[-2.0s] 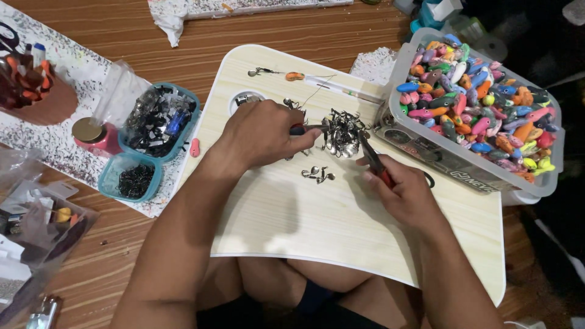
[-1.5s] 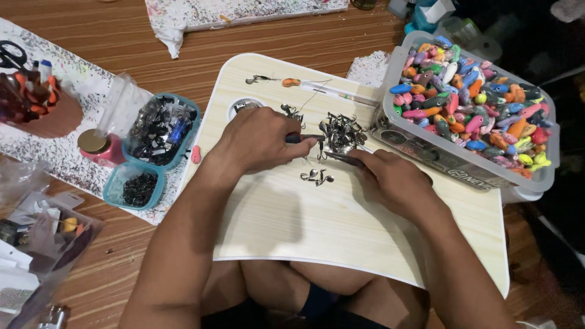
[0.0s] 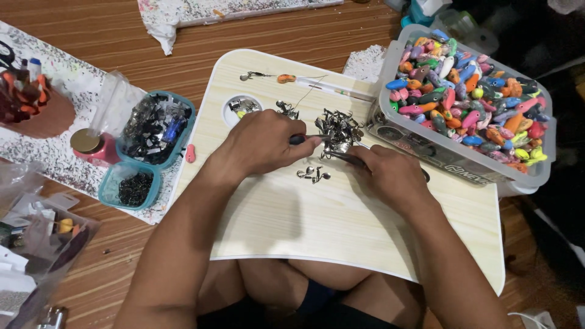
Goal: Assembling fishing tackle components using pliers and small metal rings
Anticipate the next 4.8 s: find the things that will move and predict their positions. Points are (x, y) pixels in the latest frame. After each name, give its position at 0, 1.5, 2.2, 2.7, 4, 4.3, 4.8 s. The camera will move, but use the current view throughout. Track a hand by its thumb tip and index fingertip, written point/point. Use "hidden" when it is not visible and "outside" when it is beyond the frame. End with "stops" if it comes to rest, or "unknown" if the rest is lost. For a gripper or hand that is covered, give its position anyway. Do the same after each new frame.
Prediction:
red-handled long-nose pliers: (355, 160) (332, 167) (335, 164) (347, 162) (334, 158) (337, 159) (326, 168)
black-and-red-handled pliers: (298, 139) (290, 127) (292, 128) (288, 124) (293, 132) (293, 132) (284, 122)
small metal spinner with swivel: (324, 147) (319, 127) (319, 129) (317, 124) (324, 123) (326, 123) (315, 118)
left hand: (314, 141)/(296, 145) (308, 125)/(291, 131) (311, 129)/(289, 136) (308, 122)/(289, 130) (315, 126)/(299, 138) (314, 123)/(300, 140) (305, 119)/(288, 127)
right hand: (355, 168)/(351, 153) (337, 181)/(327, 139) (333, 188)/(328, 134) (349, 178)/(343, 132) (340, 167)/(338, 130) (343, 165)/(337, 129) (329, 182)/(329, 136)

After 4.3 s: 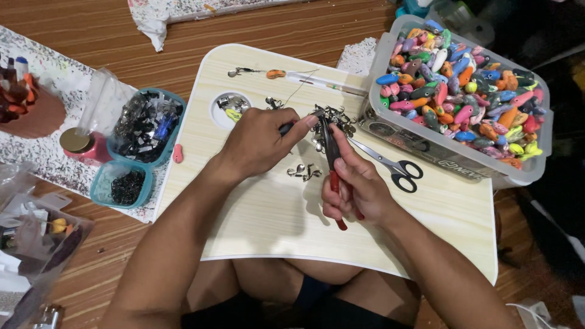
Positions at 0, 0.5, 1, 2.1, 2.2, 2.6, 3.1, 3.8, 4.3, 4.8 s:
red-handled long-nose pliers: (333, 155) (322, 165) (346, 155) (345, 157) (346, 157) (365, 153) (346, 151) (346, 148) (363, 129) (367, 136)
black-and-red-handled pliers: (287, 128) (278, 118) (276, 122) (286, 135) (287, 133) (278, 123) (260, 112) (279, 135) (300, 125) (320, 121)
small metal spinner with swivel: (321, 119) (310, 113) (307, 126) (317, 141) (317, 140) (311, 127) hidden hidden hidden hidden
left hand: (309, 119)/(295, 136) (300, 114)/(282, 123) (293, 123)/(275, 126) (303, 139)/(284, 138) (305, 137)/(284, 138) (298, 126)/(279, 130) (273, 113)/(254, 119) (274, 148)/(277, 143) (314, 133)/(313, 136) (336, 130)/(333, 139)
right hand: (339, 162)/(333, 124) (325, 179)/(325, 132) (340, 180)/(336, 140) (355, 168)/(346, 153) (353, 167)/(344, 153) (363, 164)/(360, 145) (340, 173)/(333, 161) (340, 170)/(332, 158) (348, 144)/(343, 128) (341, 140)/(342, 138)

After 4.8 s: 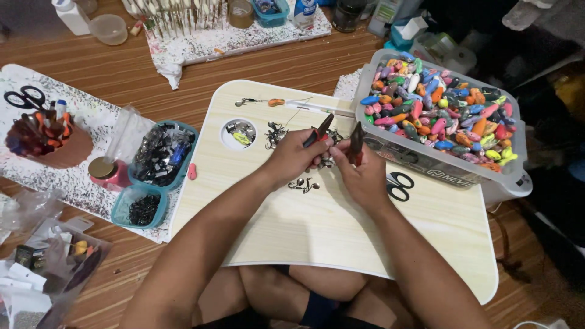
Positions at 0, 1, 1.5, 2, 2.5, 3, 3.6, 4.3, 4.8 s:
red-handled long-nose pliers: (356, 147) (354, 163) (351, 168) (359, 155) (348, 165) (347, 167) (350, 171) (353, 165) (362, 163)
black-and-red-handled pliers: (314, 136) (310, 133) (308, 134) (290, 124) (297, 131) (302, 135) (303, 135) (299, 127) (311, 133)
small metal spinner with hook: hidden hidden hidden (301, 148) (313, 152) (315, 156) (315, 161) (318, 150) (333, 153)
left hand: (329, 143)/(326, 151) (326, 139)/(324, 147) (323, 140)/(319, 146) (306, 136)/(299, 138) (309, 145)/(307, 147) (315, 145)/(314, 148) (317, 145)/(318, 148) (313, 137)/(311, 139) (323, 139)/(325, 142)
right hand: (333, 151)/(335, 150) (336, 153)/(340, 153) (331, 153)/(334, 153) (358, 162)/(355, 153) (353, 175)/(339, 161) (352, 178)/(340, 167) (351, 180)/(345, 176) (356, 177)/(349, 170) (333, 158)/(338, 153)

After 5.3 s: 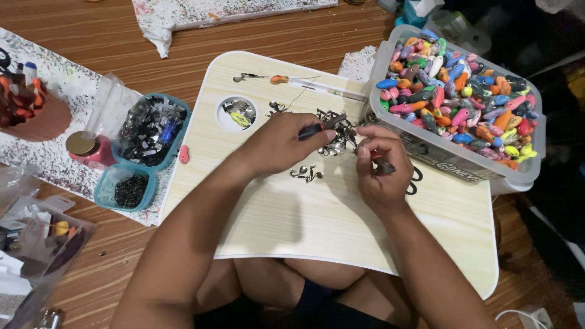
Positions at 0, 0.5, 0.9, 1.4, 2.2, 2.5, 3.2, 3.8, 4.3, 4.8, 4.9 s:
red-handled long-nose pliers: (380, 165) (380, 167) (378, 162) (377, 160) (334, 155) (330, 155) (330, 156) (334, 151) (321, 154) stops
black-and-red-handled pliers: (313, 131) (316, 141) (314, 141) (315, 140) (279, 113) (281, 115) (283, 117) (286, 116) (281, 115) (287, 120) (288, 120)
small metal spinner with hook: (354, 142) (351, 141) (348, 141) (348, 141) (308, 114) (311, 119) (314, 121) (317, 117) (311, 114) (315, 118) (317, 118)
left hand: (326, 134)/(323, 142) (330, 146)/(320, 156) (326, 145)/(316, 153) (327, 145)/(316, 152) (295, 112)/(278, 120) (299, 117)/(280, 123) (303, 120)/(284, 125) (306, 117)/(287, 125) (302, 114)/(285, 126) (307, 119)/(287, 130) (309, 118)/(291, 129)
right hand: (363, 144)/(364, 148) (362, 146)/(365, 151) (359, 145)/(360, 150) (357, 143)/(358, 147) (337, 172)/(333, 123) (335, 170)/(328, 124) (327, 173)/(325, 125) (329, 175)/(329, 120) (322, 170)/(329, 124) (320, 163)/(328, 121) (323, 163)/(328, 123)

